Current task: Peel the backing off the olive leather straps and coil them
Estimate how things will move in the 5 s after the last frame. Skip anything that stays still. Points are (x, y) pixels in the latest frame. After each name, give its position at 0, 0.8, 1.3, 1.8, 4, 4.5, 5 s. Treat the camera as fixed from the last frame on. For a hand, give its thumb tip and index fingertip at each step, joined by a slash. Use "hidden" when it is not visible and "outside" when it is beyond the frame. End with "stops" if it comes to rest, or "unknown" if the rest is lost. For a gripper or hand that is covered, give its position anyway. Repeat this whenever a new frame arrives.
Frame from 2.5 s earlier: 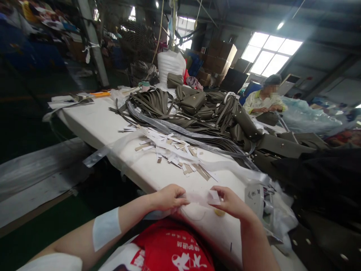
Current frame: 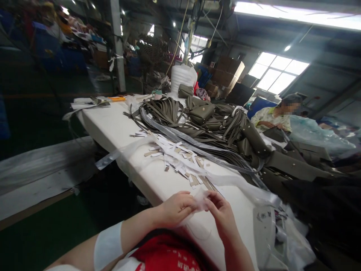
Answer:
clear plastic sleeve: (200, 200) (199, 206) (202, 208) (195, 208) hidden (183, 185) (213, 187)
olive leather strap: hidden hidden hidden hidden (205, 135) (233, 145) (218, 169)
left hand: (198, 208)/(205, 215) (200, 214)/(203, 223) (201, 218)/(207, 225) (197, 210)/(200, 218) (183, 189)/(182, 195) (183, 188)/(181, 193) (209, 193)/(211, 196)
right hand: (205, 199)/(204, 194) (201, 203)/(201, 205) (200, 203)/(208, 211) (195, 208)/(199, 216) (212, 129)/(210, 131) (261, 141)/(259, 141) (243, 156)/(237, 149)

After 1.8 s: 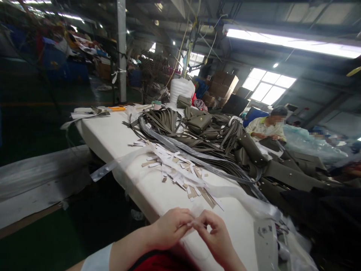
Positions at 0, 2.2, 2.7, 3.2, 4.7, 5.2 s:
clear plastic sleeve: (193, 224) hidden (182, 197) (212, 200) (176, 251) (191, 247)
olive leather strap: hidden (203, 145) (230, 155) (216, 180) (224, 180) (217, 180)
left hand: (196, 226)/(199, 234) (181, 202)/(180, 208) (181, 201)/(179, 207) (208, 206)/(210, 210) (208, 244)/(205, 256) (191, 253)/(185, 259)
right hand: (194, 223)/(198, 232) (210, 139)/(208, 141) (258, 151)/(256, 151) (241, 167)/(235, 160) (238, 168)/(236, 175) (222, 185)/(217, 184)

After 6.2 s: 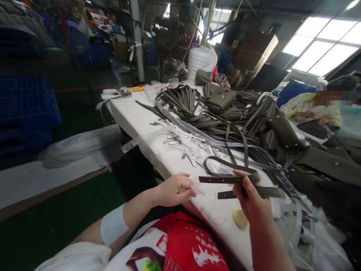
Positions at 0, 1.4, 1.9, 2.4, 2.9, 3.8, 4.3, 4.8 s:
clear plastic sleeve: (195, 188) (197, 186) (175, 202) (186, 202) (189, 199) (176, 205) (183, 196) (184, 190)
olive leather strap: (232, 157) (231, 159) (232, 159) (232, 163) (235, 159) (229, 161) (230, 160) (239, 165)
left hand: (197, 193)/(194, 200) (200, 186)/(201, 195) (198, 190)/(198, 197) (208, 197)/(206, 205) (207, 186)/(205, 197) (201, 190)/(203, 181) (196, 179)/(196, 191) (193, 179)/(191, 194)
right hand: (244, 177)/(236, 171) (214, 181)/(207, 181) (248, 182)/(231, 175) (230, 179)/(216, 175) (220, 173)/(211, 166) (217, 178)/(213, 177) (199, 174)/(188, 174) (222, 164)/(208, 163)

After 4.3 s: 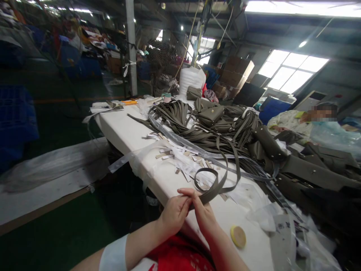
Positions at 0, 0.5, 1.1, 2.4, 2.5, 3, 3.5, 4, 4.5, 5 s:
clear plastic sleeve: (179, 218) (181, 210) (185, 204) (189, 214) (193, 211) (190, 212) (197, 209) (211, 205) (232, 205) (235, 210)
olive leather strap: (225, 175) (234, 180) (230, 181) (212, 201) (211, 201) (207, 200) (206, 201) (245, 180) (304, 162) (308, 167)
left hand: (193, 198)/(193, 211) (190, 197)/(187, 215) (194, 194)/(188, 211) (199, 199)/(195, 218) (203, 198)/(200, 217) (199, 198)/(193, 216) (207, 194)/(203, 211) (256, 164)/(246, 184) (304, 150)/(281, 173) (309, 157)/(285, 179)
right hand: (196, 192)/(184, 192) (217, 181)/(204, 180) (226, 176)/(211, 182) (233, 181)/(218, 181) (224, 183)/(208, 184) (225, 178)/(220, 186) unknown

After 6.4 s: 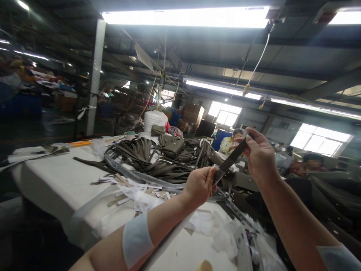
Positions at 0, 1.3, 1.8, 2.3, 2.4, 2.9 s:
clear plastic sleeve: (172, 237) (185, 210) (202, 214) (180, 180) (175, 185) (169, 183)
olive leather strap: (217, 177) (185, 207) (202, 214) (180, 180) (175, 185) (169, 183)
left hand: (217, 168)/(214, 186) (182, 195)/(190, 195) (72, 260)/(60, 265) (140, 175)/(137, 157) (151, 195)/(148, 176) (167, 241)/(163, 218)
right hand: (246, 134)/(246, 130) (184, 191)/(182, 197) unknown

